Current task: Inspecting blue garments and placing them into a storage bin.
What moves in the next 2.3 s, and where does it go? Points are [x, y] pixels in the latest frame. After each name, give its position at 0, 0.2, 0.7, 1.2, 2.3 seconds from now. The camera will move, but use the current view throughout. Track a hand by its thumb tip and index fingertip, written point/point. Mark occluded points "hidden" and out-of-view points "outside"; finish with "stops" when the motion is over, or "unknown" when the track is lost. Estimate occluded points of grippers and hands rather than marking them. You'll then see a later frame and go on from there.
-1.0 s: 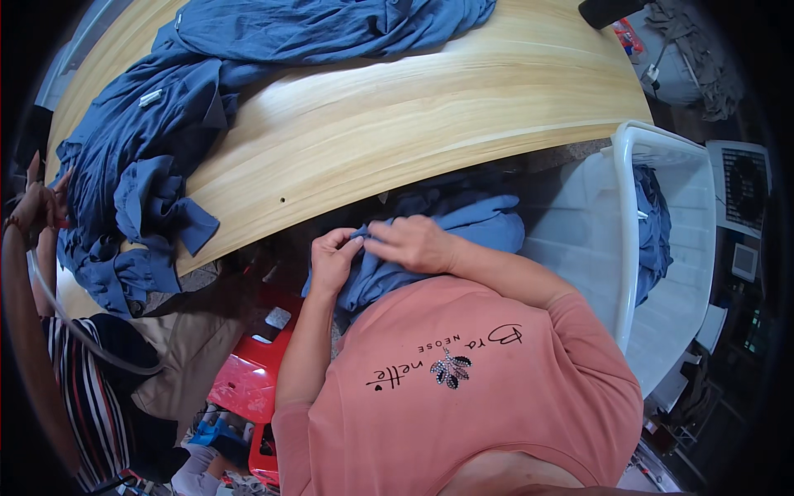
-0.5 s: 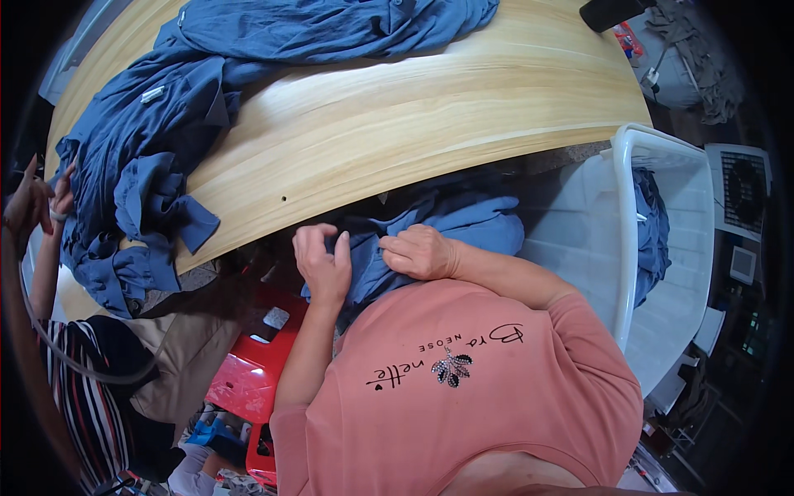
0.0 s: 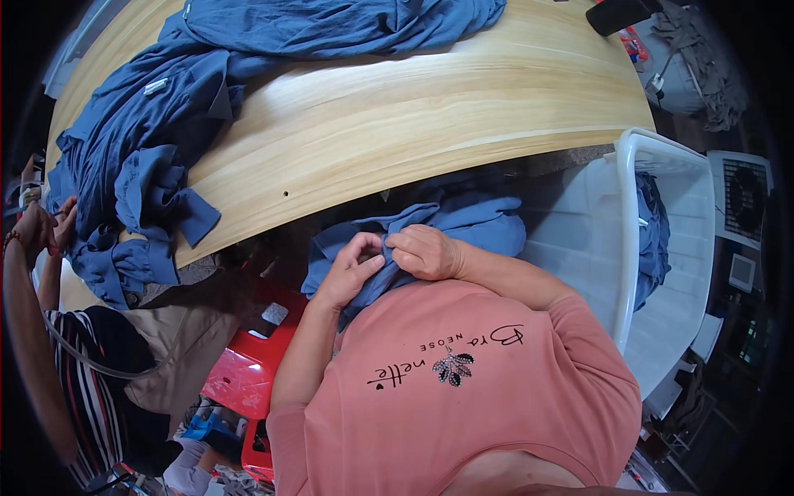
left hand: [384, 259]/[382, 256] [382, 263]/[376, 258] [354, 243]/[352, 236] [357, 238]/[361, 236] [375, 242]/[375, 236]

